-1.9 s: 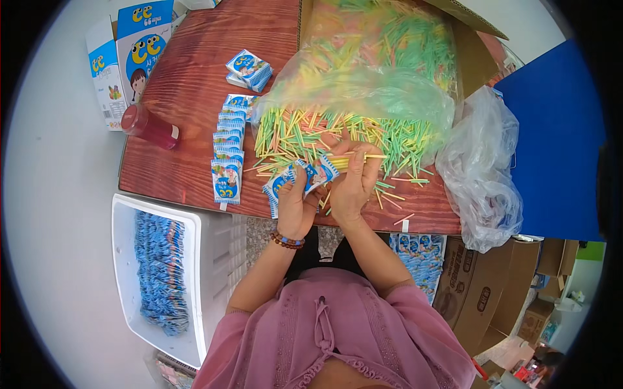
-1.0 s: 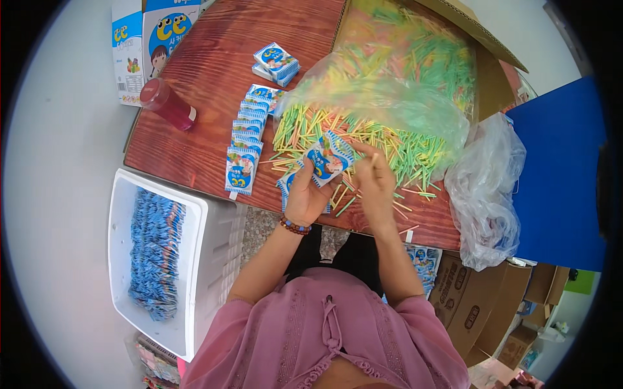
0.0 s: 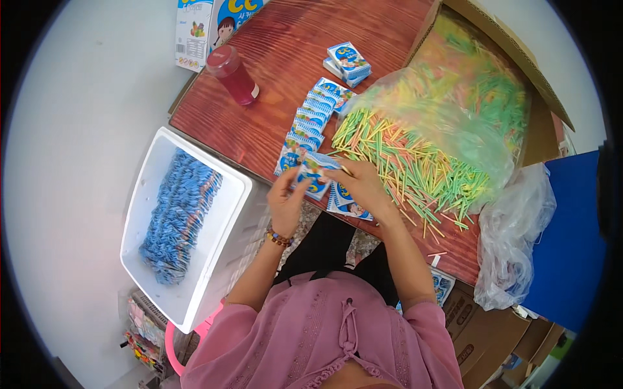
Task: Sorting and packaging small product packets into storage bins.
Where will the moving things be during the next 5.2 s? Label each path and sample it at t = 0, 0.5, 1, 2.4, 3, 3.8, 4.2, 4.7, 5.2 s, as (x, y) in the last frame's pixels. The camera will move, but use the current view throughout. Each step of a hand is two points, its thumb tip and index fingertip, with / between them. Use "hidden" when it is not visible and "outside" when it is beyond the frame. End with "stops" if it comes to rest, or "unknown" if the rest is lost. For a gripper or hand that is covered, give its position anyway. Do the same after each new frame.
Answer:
blue candy packet: (315, 175) (291, 164) stops
blue candy packet: (350, 194) (350, 194) (355, 189) (374, 195) (375, 193) (378, 193) (354, 189) stops
left hand: (305, 182)/(301, 169) (294, 184)/(280, 169) (334, 196)/(329, 183) (345, 185)/(350, 184) (347, 192)/(351, 186) (337, 182)/(346, 183) (319, 181)/(328, 181) stops
right hand: (328, 173)/(329, 179) (371, 172)/(378, 169) (376, 177)/(381, 174) (374, 198)/(374, 199) (377, 194)/(379, 201) (373, 213)/(372, 209) (413, 181)/(422, 170) (413, 176)/(422, 168) (418, 176)/(419, 172)

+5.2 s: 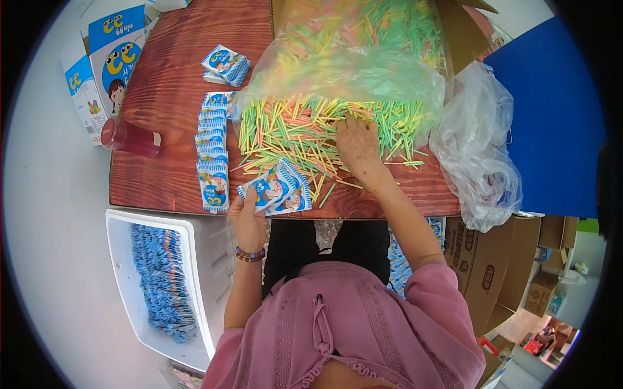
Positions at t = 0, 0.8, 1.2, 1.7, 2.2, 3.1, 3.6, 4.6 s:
blue candy packet: (265, 190) (264, 188) (264, 188) (262, 186) (262, 190) (262, 184) (302, 165) (296, 168)
bunch of green and yellow candy sticks: hidden hidden (359, 122) (360, 131) (335, 147) (340, 139) (354, 141) (341, 161)
right hand: (345, 137)/(345, 132) (340, 141)/(340, 132) (354, 129)/(346, 127) (350, 134)/(341, 135) (325, 147)/(324, 146) (334, 143)/(333, 139) (362, 133)/(361, 128) (334, 158)/(335, 154)

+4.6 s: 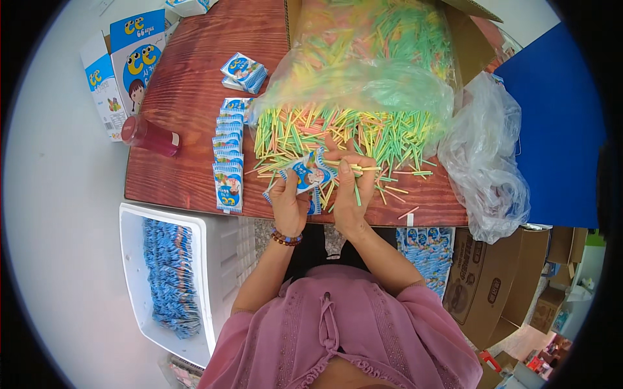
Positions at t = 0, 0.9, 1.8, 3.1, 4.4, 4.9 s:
blue candy packet: (307, 174) (281, 169) (288, 178) (299, 169) (336, 180) (307, 172)
left hand: (289, 171)/(299, 170) (266, 170)/(278, 164) (272, 177)/(285, 172) (281, 171)/(292, 165) (287, 173)/(288, 159) (307, 177)/(309, 167)
right hand: (342, 165)/(344, 161) (359, 161)/(359, 151) (340, 179)/(341, 178) (360, 191)/(363, 188) (347, 167)/(347, 160) (319, 155)/(317, 155)

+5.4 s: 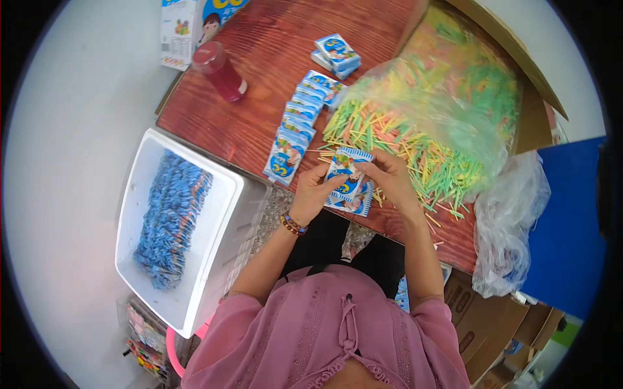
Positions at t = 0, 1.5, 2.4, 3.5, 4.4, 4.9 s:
batch of blue candy packets: (300, 117) (283, 147) (285, 150) (212, 190) (214, 176) (217, 179)
left hand: (342, 179)/(343, 174) (304, 157)/(259, 140) (302, 169)/(252, 159) (218, 203)/(205, 191) (230, 190)/(218, 189) (235, 187)/(221, 188)
right hand: (359, 166)/(353, 164) (288, 125)/(293, 119) (284, 147)/(288, 129) (210, 186)/(216, 167) (222, 177)/(213, 169) (204, 163)/(202, 160)

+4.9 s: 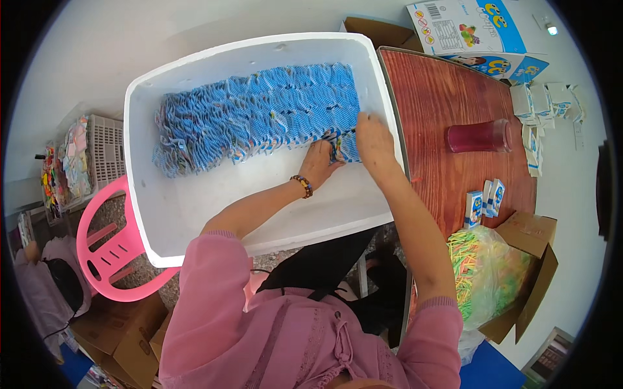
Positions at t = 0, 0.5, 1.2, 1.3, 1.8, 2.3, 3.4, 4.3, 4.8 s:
left hand: (341, 164)/(330, 151) (348, 163)/(335, 149) (335, 165)/(329, 152) (336, 166)/(330, 154) (341, 164)/(338, 155) (303, 147)/(302, 134) (160, 109)/(158, 101) (246, 154)/(245, 134) (342, 164)/(325, 139)
right hand: (365, 130)/(364, 125) (364, 139)/(365, 139) (351, 170)/(351, 171) (355, 171)/(354, 173) (368, 145)/(366, 137) (356, 187)/(354, 177) (369, 196)/(367, 186) (350, 158)/(351, 154) (345, 162)/(343, 148)

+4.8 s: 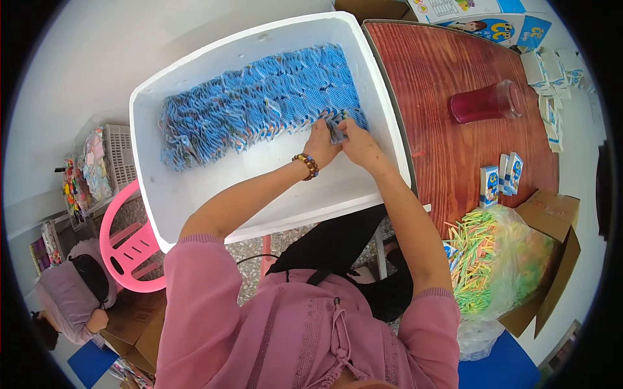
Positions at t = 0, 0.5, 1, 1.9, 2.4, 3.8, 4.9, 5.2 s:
small stack of blue candy packets: (335, 130) (332, 124) (189, 140) (141, 130) (171, 120) (177, 114) stops
left hand: (345, 144)/(326, 120) (323, 133)/(320, 117) (187, 148)/(177, 133) (144, 144)/(129, 129) (167, 132)/(162, 127) (174, 118)/(174, 121) (166, 114)/(162, 120) (172, 107)/(169, 116)
right hand: (347, 141)/(344, 127) (345, 131)/(343, 116) (347, 137)/(340, 126) (188, 136)/(182, 132) (193, 138)/(185, 131) (286, 142)/(277, 134) (331, 163)/(325, 157) (332, 162)/(326, 156)

